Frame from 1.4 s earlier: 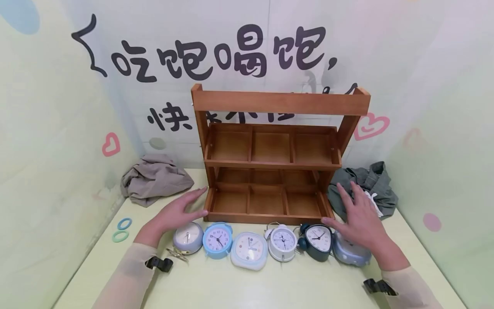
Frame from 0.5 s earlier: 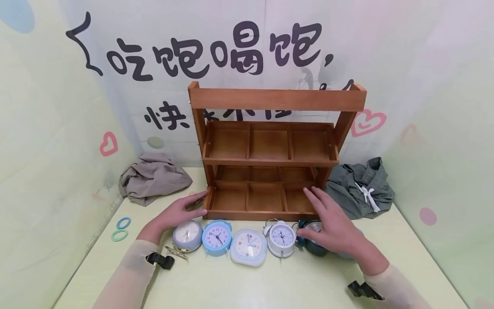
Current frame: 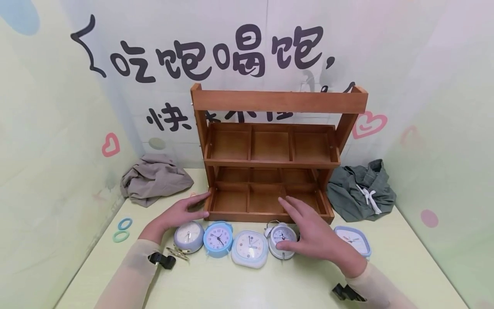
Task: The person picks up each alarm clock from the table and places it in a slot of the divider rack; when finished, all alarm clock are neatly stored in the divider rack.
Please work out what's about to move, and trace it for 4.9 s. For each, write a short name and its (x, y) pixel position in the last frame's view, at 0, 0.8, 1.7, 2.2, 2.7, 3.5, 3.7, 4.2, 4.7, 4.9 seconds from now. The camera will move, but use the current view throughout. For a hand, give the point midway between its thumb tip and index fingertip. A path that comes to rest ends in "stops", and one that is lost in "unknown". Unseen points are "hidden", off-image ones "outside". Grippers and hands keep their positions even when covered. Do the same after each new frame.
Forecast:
pale blue rounded-square alarm clock: (250, 248) (250, 248) (248, 249) (248, 250) (248, 249) (249, 242) (250, 239) (250, 224) (245, 206) (243, 199)
right hand: (278, 223) (253, 244) (246, 254) (246, 254) (246, 253) (250, 245) (250, 241) (251, 227) (246, 208) (243, 200)

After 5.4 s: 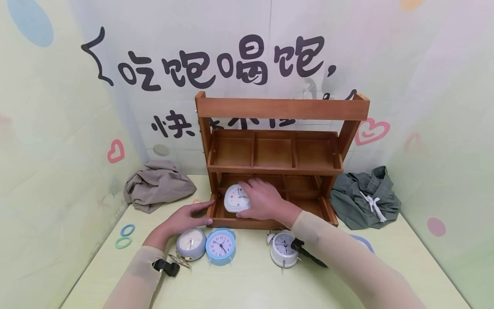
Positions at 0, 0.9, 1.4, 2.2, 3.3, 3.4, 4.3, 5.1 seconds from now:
pale blue rounded-square alarm clock: (239, 198) (234, 205) stops
right hand: (238, 201) (234, 207) (232, 207) (233, 207) (270, 239) (272, 241) (282, 250) (279, 251)

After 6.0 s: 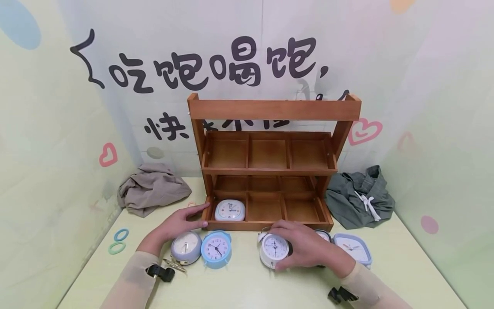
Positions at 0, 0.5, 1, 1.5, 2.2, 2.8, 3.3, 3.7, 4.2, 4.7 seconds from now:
white twin-bell alarm clock: (274, 249) (275, 233) (277, 212) (271, 205) (265, 202) (263, 203) stops
right hand: (271, 253) (273, 237) (275, 217) (269, 209) (263, 205) (262, 207) (262, 209) (264, 209) (263, 208) (284, 206)

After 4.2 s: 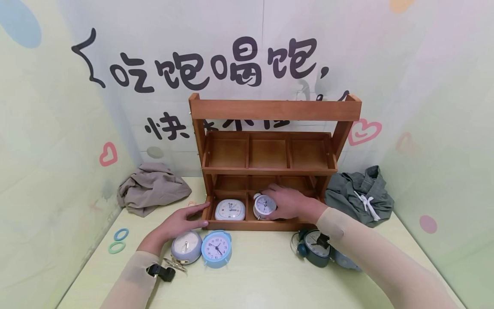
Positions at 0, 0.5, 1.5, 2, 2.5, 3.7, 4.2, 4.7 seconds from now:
dark green twin-bell alarm clock: (316, 246) (316, 246) (318, 244) (313, 249) (307, 255) (304, 255) (304, 238) (308, 211)
right hand: (264, 207) (284, 206) (314, 244) (310, 252) (305, 258) (299, 258) (299, 240) (304, 214)

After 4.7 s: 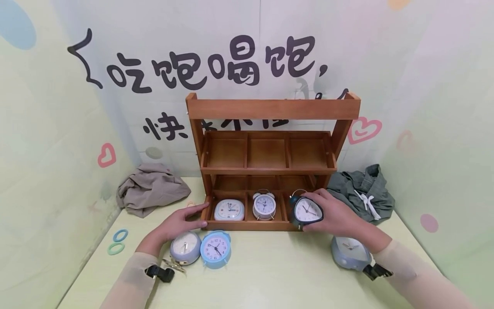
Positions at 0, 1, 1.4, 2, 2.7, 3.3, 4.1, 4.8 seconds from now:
dark green twin-bell alarm clock: (307, 211) (302, 203) stops
right hand: (304, 214) (301, 203) (299, 203) (298, 204) (301, 205) (294, 208) (247, 236) (223, 247)

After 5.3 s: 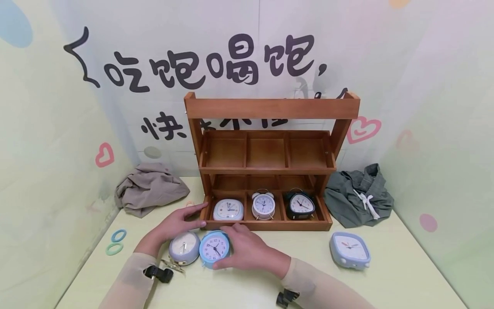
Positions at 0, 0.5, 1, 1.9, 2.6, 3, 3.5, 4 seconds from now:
sky blue twin-bell alarm clock: (215, 249) (214, 249) (214, 249) (221, 250) (221, 250) (223, 238) (228, 222) (230, 194)
right hand: (216, 249) (213, 252) (213, 252) (218, 254) (219, 253) (222, 240) (226, 223) (228, 196)

